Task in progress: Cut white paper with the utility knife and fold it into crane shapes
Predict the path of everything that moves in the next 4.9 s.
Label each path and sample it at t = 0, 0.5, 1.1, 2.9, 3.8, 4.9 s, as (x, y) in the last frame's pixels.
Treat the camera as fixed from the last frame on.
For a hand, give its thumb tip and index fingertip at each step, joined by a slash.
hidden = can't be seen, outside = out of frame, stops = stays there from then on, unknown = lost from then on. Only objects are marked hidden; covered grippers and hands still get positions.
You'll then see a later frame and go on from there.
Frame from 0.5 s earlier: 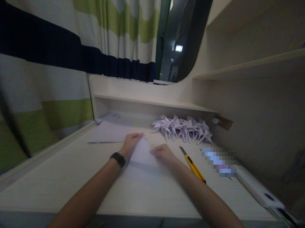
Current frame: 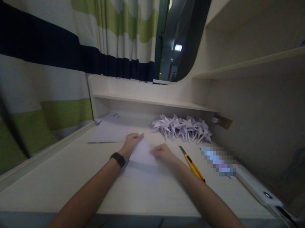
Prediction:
folded white paper sheet: (143, 158) (139, 155) (147, 156) (151, 155) (148, 153) (147, 150)
left hand: (145, 135)/(142, 142) (140, 130)/(140, 136) (146, 136)/(144, 141) (148, 139)/(149, 136) (146, 136)/(147, 134) (144, 136)/(144, 134)
right hand: (150, 152)/(153, 156) (152, 155)/(155, 158) (161, 152)/(162, 155) (156, 143)/(157, 147) (154, 144)/(155, 149) (190, 139)/(193, 142)

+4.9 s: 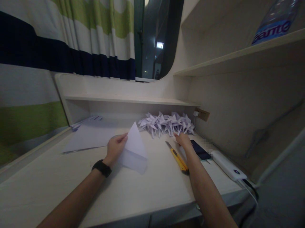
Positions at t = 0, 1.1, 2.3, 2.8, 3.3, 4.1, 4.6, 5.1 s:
folded white paper sheet: (133, 151) (137, 158) (129, 158) (124, 155) (127, 153) (149, 168) (153, 170) (155, 171)
left hand: (128, 137)/(128, 134) (134, 136)/(135, 141) (127, 136)/(124, 140) (121, 133)/(119, 137) (121, 134)/(120, 137) (134, 157)/(134, 158) (137, 159)/(136, 161) (136, 160)/(135, 161)
right hand: (175, 134)/(178, 136) (141, 145)/(142, 145) (138, 150)/(139, 150) (139, 150)/(140, 151) (145, 140)/(144, 141) (148, 156)/(147, 156) (144, 158)/(143, 159) (145, 157)/(143, 159)

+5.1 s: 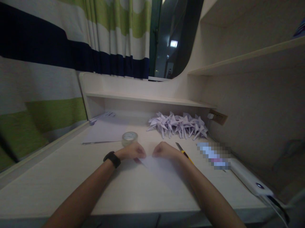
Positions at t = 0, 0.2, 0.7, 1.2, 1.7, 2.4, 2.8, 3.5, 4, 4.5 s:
folded white paper sheet: (165, 171) (165, 171) (166, 170) (164, 167) (159, 168) (153, 163) (154, 162) (163, 161) (152, 175) (151, 172)
left hand: (146, 158)/(145, 159) (147, 158)/(147, 160) (144, 157)/(143, 159) (141, 149)/(139, 153) (145, 151)/(142, 154) (139, 148)/(133, 151) (140, 148)/(134, 151) (138, 139)/(135, 144) (149, 161)/(147, 163) (146, 158)/(145, 159)
right hand: (155, 156)/(153, 158) (152, 156)/(151, 160) (154, 156)/(152, 158) (156, 154)/(155, 156) (155, 153)/(154, 156) (169, 149)/(168, 150) (158, 151)/(159, 152) (168, 148)/(168, 151) (157, 157)/(157, 158) (162, 153)/(161, 154)

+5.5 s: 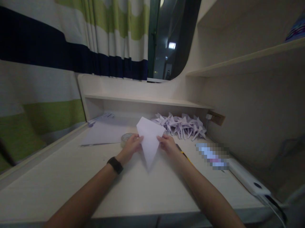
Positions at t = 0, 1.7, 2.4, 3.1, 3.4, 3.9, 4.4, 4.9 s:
folded white paper sheet: (150, 139) (156, 151) (150, 140) (151, 148) (149, 152) (146, 155) (144, 150) (145, 154)
left hand: (144, 137)/(143, 137) (141, 145)/(142, 143) (143, 143)/(139, 130) (147, 146)/(150, 145) (151, 149)/(154, 147) (148, 145)/(149, 145) (140, 138)/(138, 135) (145, 143)/(145, 144)
right hand: (157, 138)/(157, 138) (161, 150)/(157, 141) (160, 141)/(158, 140) (156, 146)/(154, 145) (154, 148)/(151, 147) (151, 150)/(148, 147) (157, 143)/(158, 141) (158, 141)/(160, 145)

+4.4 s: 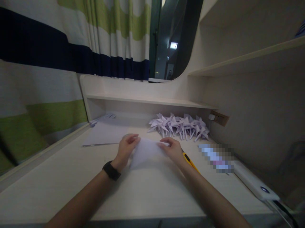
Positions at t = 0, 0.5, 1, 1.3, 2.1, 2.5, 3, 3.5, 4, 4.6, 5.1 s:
folded white paper sheet: (145, 151) (147, 155) (148, 165) (150, 165) (151, 154) (151, 153) (150, 156) (150, 159) (149, 162) (148, 160) (148, 162)
left hand: (141, 138)/(139, 135) (146, 143)/(146, 144) (160, 162)/(159, 147) (159, 158)/(160, 143) (152, 150)/(149, 151) (150, 149)/(151, 150) (150, 149)/(148, 153) (153, 153)/(150, 154) stops
right hand: (158, 143)/(160, 142) (159, 142)/(162, 145) (156, 143)/(164, 153) (164, 138)/(161, 149) (157, 146)/(159, 147) (158, 147)/(156, 145) (159, 144)/(159, 146) (160, 142)/(161, 148) (161, 141)/(161, 146) (156, 145)/(157, 151) (159, 143)/(158, 149)

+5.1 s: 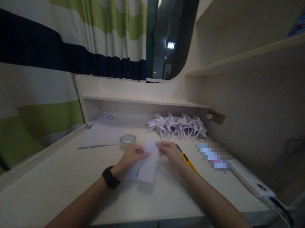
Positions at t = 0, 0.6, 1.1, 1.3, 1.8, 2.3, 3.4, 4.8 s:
folded white paper sheet: (146, 163) (145, 161) (144, 160) (144, 158) (147, 152) (145, 160) (142, 160) (140, 157)
left hand: (151, 154)/(147, 157) (150, 152)/(146, 155) (149, 150)/(146, 153) (149, 149)/(146, 152) (147, 148)/(147, 150) (149, 151)/(146, 154) (147, 150)/(144, 155) unknown
right hand: (157, 143)/(156, 150) (153, 147)/(153, 153) (153, 148)/(151, 154) (152, 149)/(151, 153) (153, 149)/(150, 150) (156, 145)/(154, 151) (151, 156)/(151, 159) (150, 163)/(154, 162)

